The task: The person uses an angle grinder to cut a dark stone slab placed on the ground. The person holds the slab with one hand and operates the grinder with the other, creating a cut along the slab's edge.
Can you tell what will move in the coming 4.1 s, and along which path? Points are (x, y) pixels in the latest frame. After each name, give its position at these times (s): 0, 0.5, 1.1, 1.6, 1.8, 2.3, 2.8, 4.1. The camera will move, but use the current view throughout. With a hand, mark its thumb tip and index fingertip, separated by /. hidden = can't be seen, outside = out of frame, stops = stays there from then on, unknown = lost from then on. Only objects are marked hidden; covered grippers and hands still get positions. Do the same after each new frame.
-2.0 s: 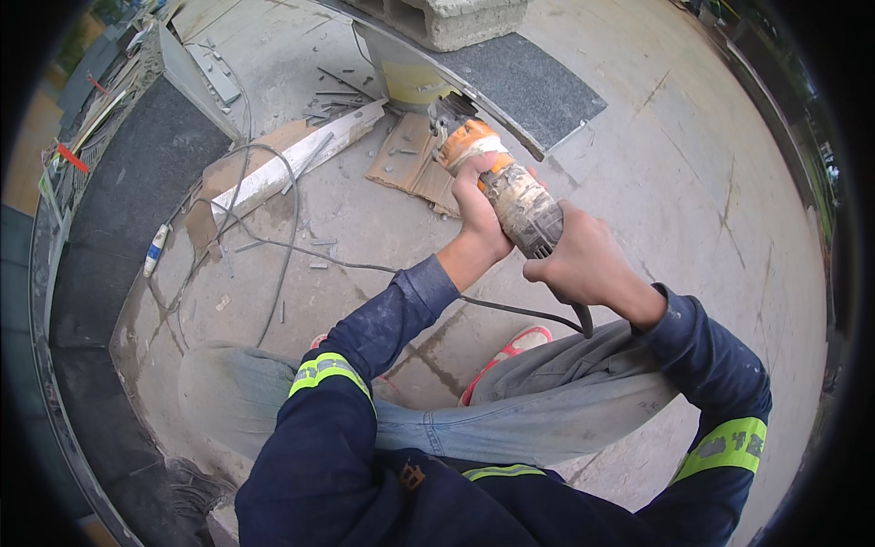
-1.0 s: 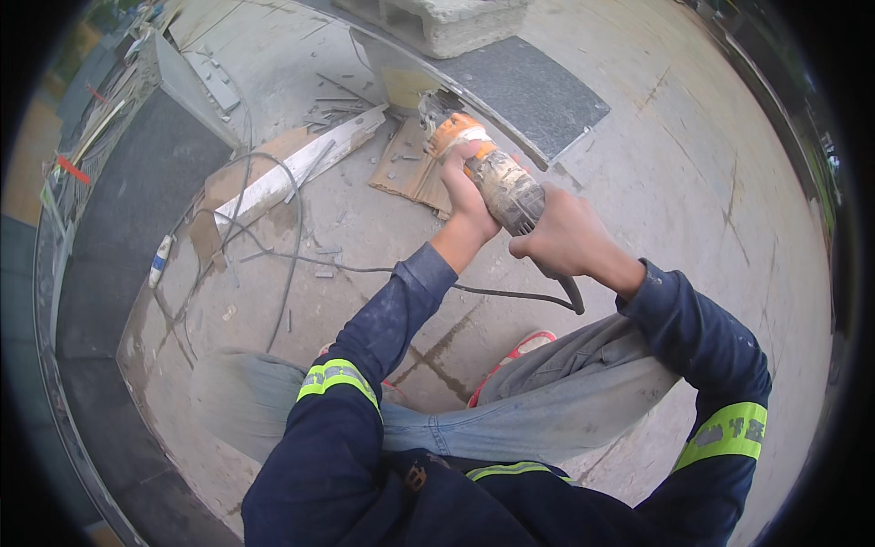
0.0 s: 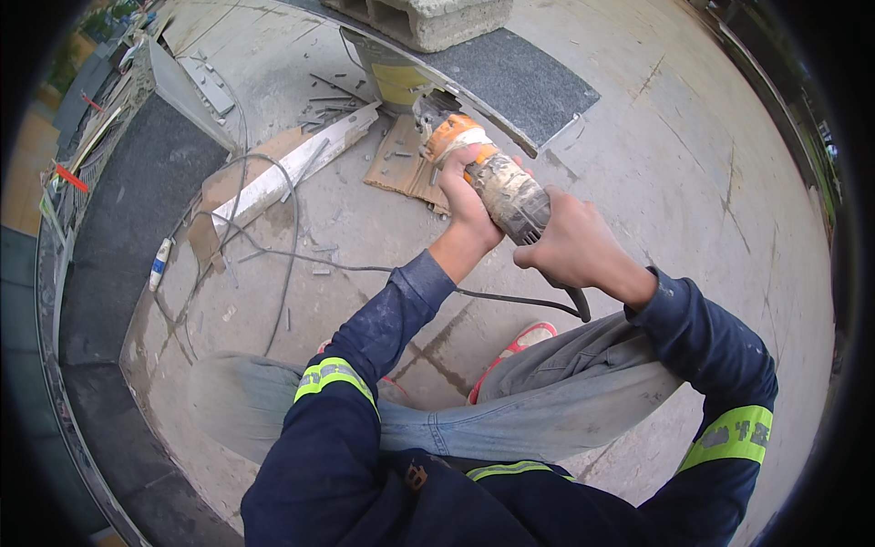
left hand: (469, 146)/(497, 150) (480, 158)/(508, 162) (474, 151)/(504, 158) (465, 138)/(491, 144) (465, 136)/(490, 142) (471, 145)/(498, 151) (479, 158)/(509, 163) (469, 143)/(496, 149)
right hand: (526, 252)/(550, 223) (537, 268)/(559, 237) (531, 260)/(556, 231) (520, 243)/(543, 215) (518, 238)/(543, 213) (526, 252)/(550, 222) (534, 268)/(559, 238) (523, 247)/(548, 219)

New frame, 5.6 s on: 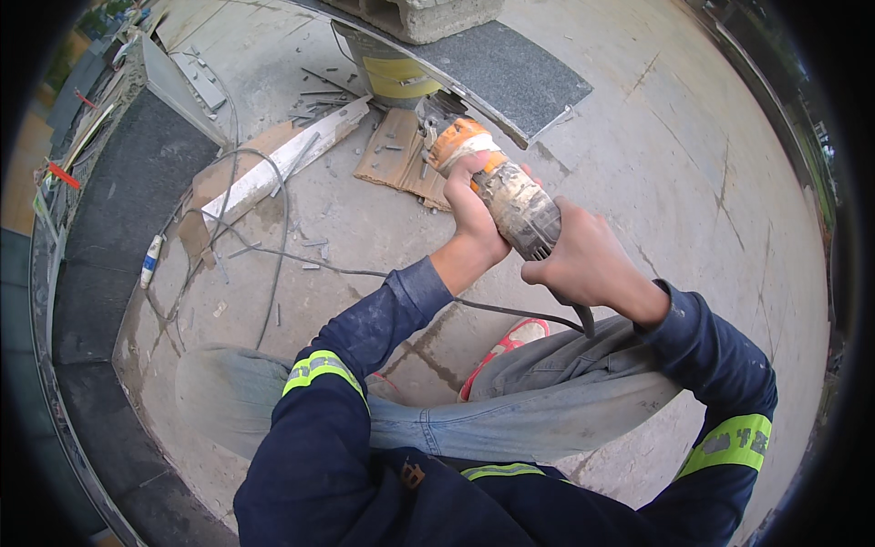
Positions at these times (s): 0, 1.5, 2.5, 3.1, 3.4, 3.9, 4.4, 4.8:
orange and grey angle grinder: (495, 178) (491, 170) (498, 183) (485, 162) (488, 166) (498, 178) (500, 180) (491, 168)
right hand: (534, 267)/(558, 234) (528, 256)/(554, 225) (536, 271)/(561, 240) (521, 245)/(547, 218) (525, 249)/(549, 220) (536, 269)/(561, 236) (536, 269)/(561, 236) (525, 251)/(551, 223)

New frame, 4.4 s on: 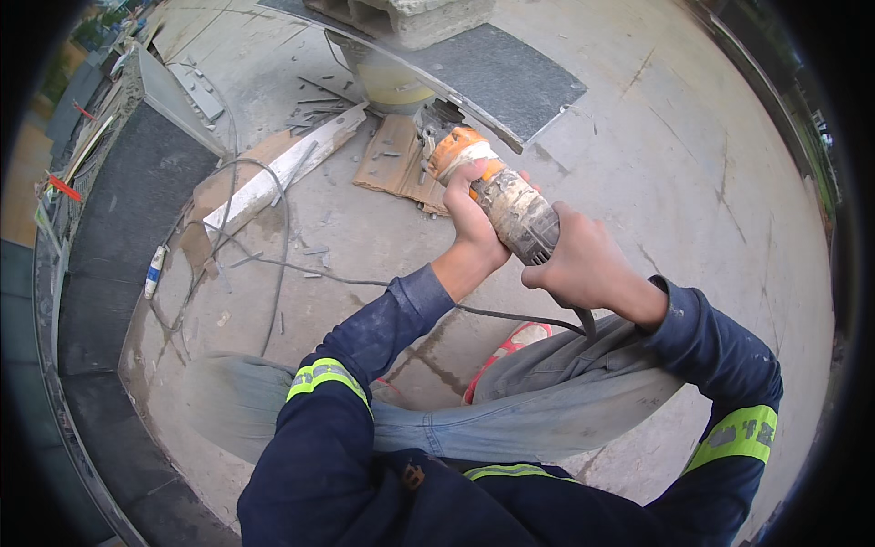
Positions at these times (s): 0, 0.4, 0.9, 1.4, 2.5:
left hand: (478, 162)/(503, 167) (465, 149)/(494, 156) (475, 157)/(498, 162) (480, 166)/(508, 172) (473, 156)/(505, 165)
right hand: (534, 273)/(558, 239) (522, 255)/(548, 226) (534, 265)/(552, 233) (538, 279)/(563, 244) (535, 265)/(554, 233)

